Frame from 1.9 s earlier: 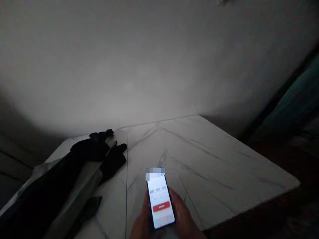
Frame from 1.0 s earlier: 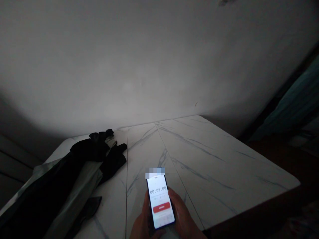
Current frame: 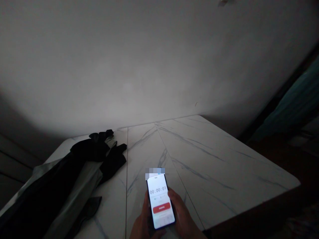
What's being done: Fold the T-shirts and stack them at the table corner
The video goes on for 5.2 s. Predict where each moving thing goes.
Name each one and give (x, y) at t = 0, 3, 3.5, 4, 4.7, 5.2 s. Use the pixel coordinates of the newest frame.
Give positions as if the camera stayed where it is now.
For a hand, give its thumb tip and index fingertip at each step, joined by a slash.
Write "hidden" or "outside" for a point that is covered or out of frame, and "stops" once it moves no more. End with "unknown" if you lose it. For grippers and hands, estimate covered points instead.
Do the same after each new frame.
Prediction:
black T-shirt with small chest logo: (52, 189) hidden hidden (26, 137) (115, 127) (194, 168)

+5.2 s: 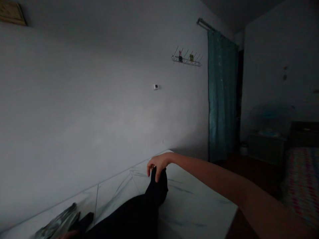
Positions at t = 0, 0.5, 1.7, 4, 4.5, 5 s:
black T-shirt with small chest logo: (135, 216) (125, 225) (101, 212) (112, 150) (118, 167) (125, 185)
right hand: (158, 184)/(151, 178) (148, 157)/(151, 158) (143, 149)/(144, 147) (162, 70)/(168, 73) unknown

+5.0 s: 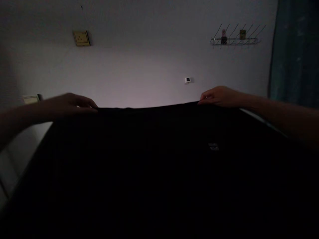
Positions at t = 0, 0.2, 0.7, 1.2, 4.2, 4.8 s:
black T-shirt with small chest logo: (152, 179) (154, 191) (150, 200) (150, 196) (141, 202) (141, 202)
left hand: (98, 114)/(97, 116) (113, 145)/(113, 147) (122, 175)/(123, 175) (122, 175)/(125, 173) outside/(80, 218) (60, 231)/(65, 212)
right hand: (196, 103)/(202, 106) (180, 138)/(183, 140) (169, 163)/(169, 163) (167, 162)/(165, 163) unknown

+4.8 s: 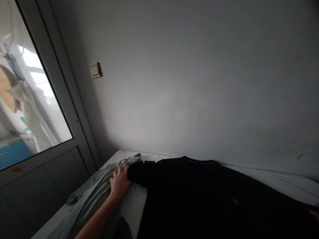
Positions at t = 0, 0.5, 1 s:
black T-shirt with small chest logo: (199, 206) (199, 206) (205, 192)
gray-green T-shirt: (90, 202) (108, 183) (108, 183)
left hand: (127, 179)/(128, 166) (158, 167)/(159, 162) (171, 156)/(169, 155)

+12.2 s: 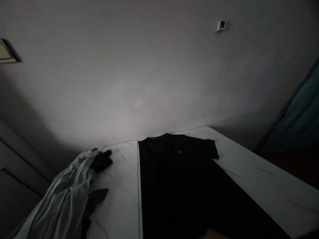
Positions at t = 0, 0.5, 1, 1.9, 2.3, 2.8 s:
black T-shirt with small chest logo: hidden (174, 169) (173, 164) (182, 180) stops

